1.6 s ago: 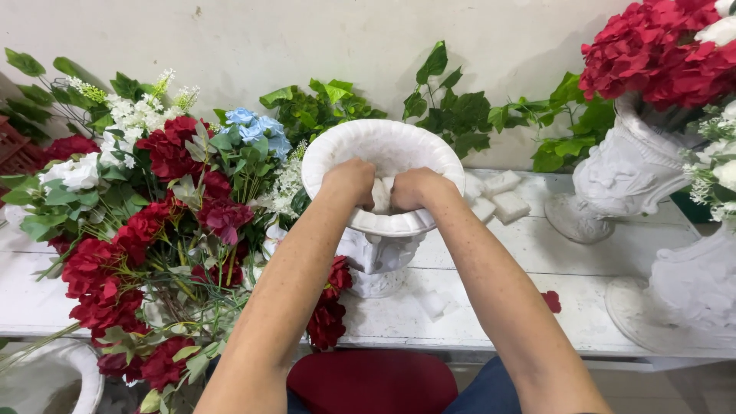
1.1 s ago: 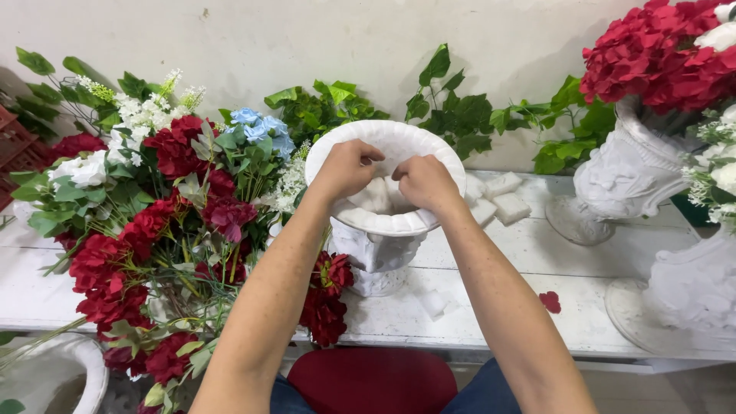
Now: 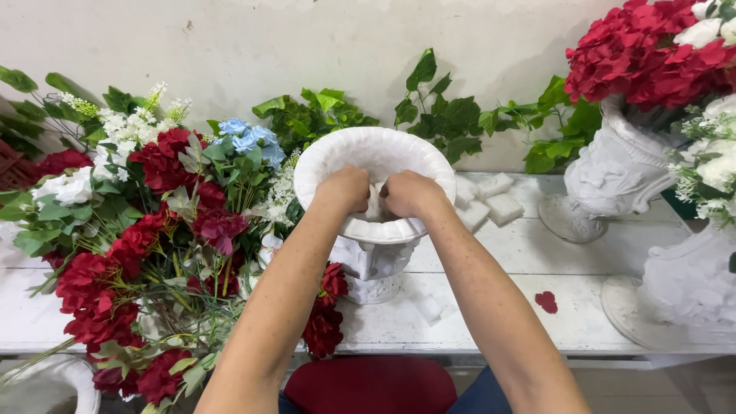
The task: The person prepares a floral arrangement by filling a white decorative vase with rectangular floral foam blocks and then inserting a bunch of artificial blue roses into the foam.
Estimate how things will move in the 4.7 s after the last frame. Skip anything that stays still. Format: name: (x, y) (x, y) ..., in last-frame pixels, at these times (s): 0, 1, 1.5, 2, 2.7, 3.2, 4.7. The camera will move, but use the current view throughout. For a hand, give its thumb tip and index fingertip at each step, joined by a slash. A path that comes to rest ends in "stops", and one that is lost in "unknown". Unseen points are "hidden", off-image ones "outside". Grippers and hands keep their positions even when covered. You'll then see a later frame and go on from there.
white rectangular foam block: (473, 215) (473, 215) (473, 215) (473, 215) (473, 215) (479, 207) (465, 232)
white rectangular foam block: (503, 208) (503, 208) (503, 208) (503, 208) (503, 208) (503, 208) (494, 233)
white rectangular foam block: hidden hidden hidden hidden (472, 177) (472, 177) (463, 195)
left hand: (359, 201)/(362, 193) (380, 200)/(381, 182) (395, 197)/(393, 181) (490, 232)/(488, 192) (482, 215)/(476, 201) (472, 203)/(464, 195) (479, 195)/(459, 186)
right hand: (391, 202)/(388, 203) (397, 174)/(389, 170) (432, 208)/(422, 188) (465, 216)/(467, 187) (506, 216)/(509, 209) (496, 207)/(499, 204) (477, 217)/(480, 190)

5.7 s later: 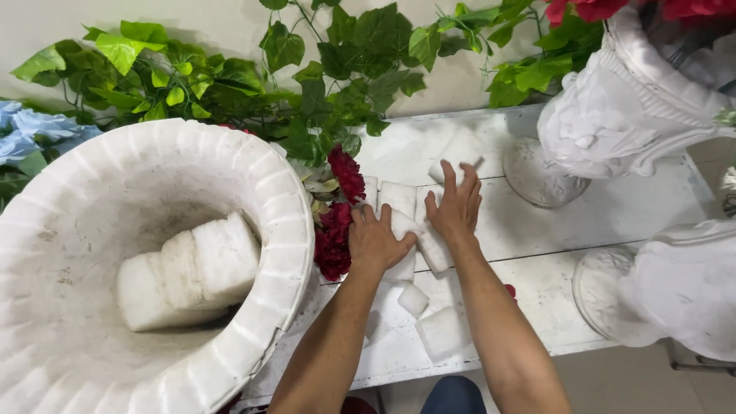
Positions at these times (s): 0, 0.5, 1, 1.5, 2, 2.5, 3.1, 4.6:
torn white foam block: (400, 227) (402, 226) (391, 255) (388, 270) (386, 273) (397, 263) (433, 255) (85, 207)
white rectangular foam block: (400, 263) (399, 267) (391, 291) (385, 290) stops
white rectangular foam block: (435, 247) (433, 273) stops
white rectangular foam block: (458, 156) (453, 162) (440, 211) (455, 236) (457, 251) (449, 279) (433, 329) (433, 329)
white rectangular foam block: (366, 193) (374, 214) (374, 214) (374, 214) (374, 214) (374, 214) hidden hidden
white rectangular foam block: (398, 199) (404, 213) stops
left hand: (413, 232)/(385, 211) (411, 232)/(384, 213) (409, 264)/(378, 239) (396, 280)/(374, 247) (394, 286)/(374, 249) (404, 303)/(376, 233) (423, 304)/(388, 196) (107, 226)/(70, 178)
right hand: (433, 197)/(444, 165) (429, 196)/(430, 180) (427, 254)/(418, 231) (436, 283)/(430, 254) (424, 275)/(429, 248) (403, 266)/(418, 231) (417, 266)/(469, 222) (124, 237)/(73, 175)

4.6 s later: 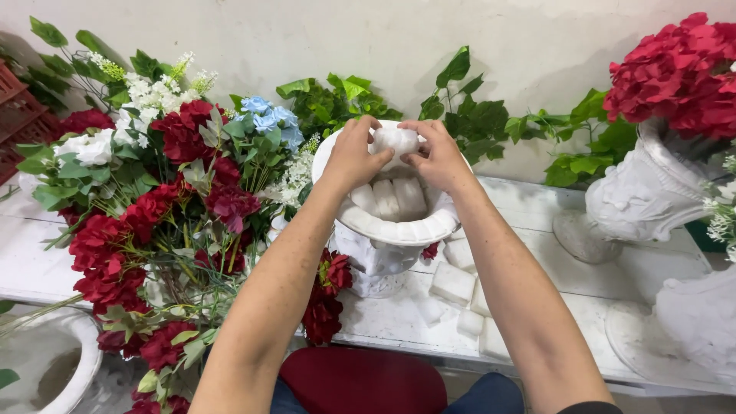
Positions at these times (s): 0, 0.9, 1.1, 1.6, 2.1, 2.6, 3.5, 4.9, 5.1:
torn white foam block: (394, 141) (394, 155) (394, 156) (392, 158) (394, 155) (397, 161) (394, 161) (389, 171) (390, 173)
left hand: (392, 155)/(380, 131) (377, 168)/(375, 145) (374, 171)/(375, 149) (371, 170)/(377, 152) (375, 170)/(378, 146) (375, 176)/(393, 150) (377, 158)/(393, 154) (369, 180)/(377, 167) (370, 181)/(375, 167)
right hand: (403, 159)/(400, 126) (402, 166)/(395, 138) (402, 168)/(394, 140) (402, 169)/(395, 144) (389, 196)/(388, 180) (390, 219)/(386, 189) (392, 215)/(386, 197) (407, 184)/(393, 160) (408, 188)/(392, 161)

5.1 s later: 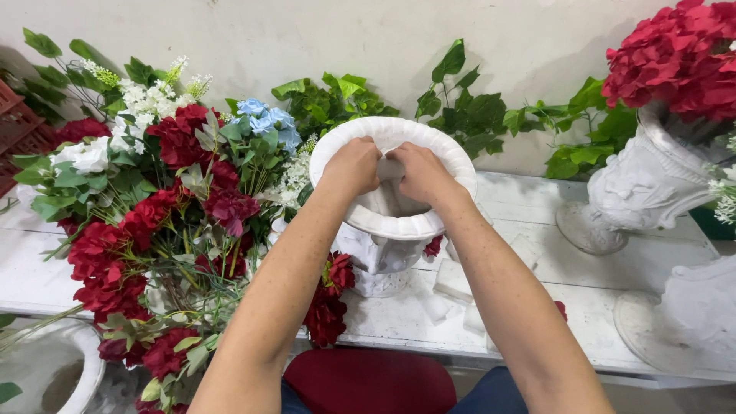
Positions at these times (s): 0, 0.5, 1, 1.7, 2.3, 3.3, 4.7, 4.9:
left hand: (369, 176)/(373, 162) (367, 174)/(369, 166) (378, 180)/(376, 175) (380, 221)/(382, 168) (373, 213)/(376, 193) (386, 209)/(382, 183) (381, 210)/(379, 178) (383, 194)/(376, 178)
right hand: (408, 180)/(391, 154) (411, 184)/(392, 164) (406, 186)/(399, 174) (403, 208)/(401, 181) (402, 224)/(391, 191) (401, 223)/(394, 181) (405, 221)/(393, 181) (414, 213)/(396, 183)

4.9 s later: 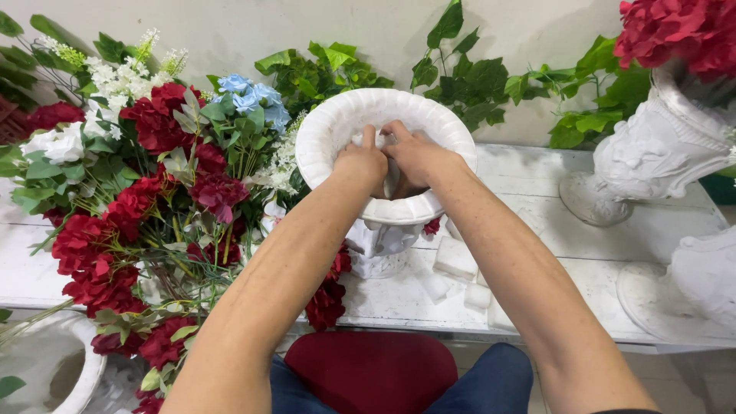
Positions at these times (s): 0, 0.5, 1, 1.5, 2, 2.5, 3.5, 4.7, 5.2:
left hand: (377, 173)/(368, 157) (386, 193)/(370, 149) (385, 195)/(374, 149) (385, 198)/(374, 156) (386, 198)/(374, 163) (373, 171)/(367, 140) (375, 175)/(372, 161) (482, 261)/(516, 237) (444, 301)/(474, 280)
right hand: (409, 193)/(389, 161) (393, 203)/(386, 156) (398, 202)/(387, 155) (395, 201)/(389, 158) (397, 207)/(389, 157) (373, 176)/(391, 147) (403, 165)/(389, 149) (509, 251)/(511, 222) (489, 295)/(492, 275)

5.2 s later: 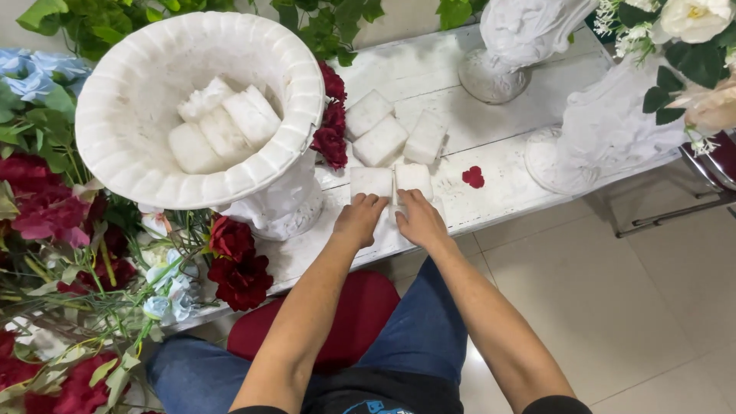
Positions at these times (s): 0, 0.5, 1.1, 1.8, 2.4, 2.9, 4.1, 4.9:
small white foam cube: (393, 219) (394, 219) (394, 197) (417, 73) (251, 84) (236, 129) (242, 118) (240, 124)
small white foam piece: (361, 224) (370, 224) (373, 195) (379, 74) (202, 89) (212, 146) (202, 146) (218, 141)
left hand: (362, 233)/(386, 203) (368, 234)/(373, 212) (378, 196)/(375, 175) (395, 70)/(385, 40) (219, 91)/(213, 71) (212, 147)/(218, 124) (210, 163)/(215, 121) (229, 145)/(236, 134)
right hand: (398, 215)/(399, 193) (400, 226)/(393, 207) (393, 209)/(398, 184) (421, 93)/(423, 31) (261, 101)/(232, 59) (243, 121)/(214, 111) (250, 129)/(219, 104) (245, 134)/(217, 109)

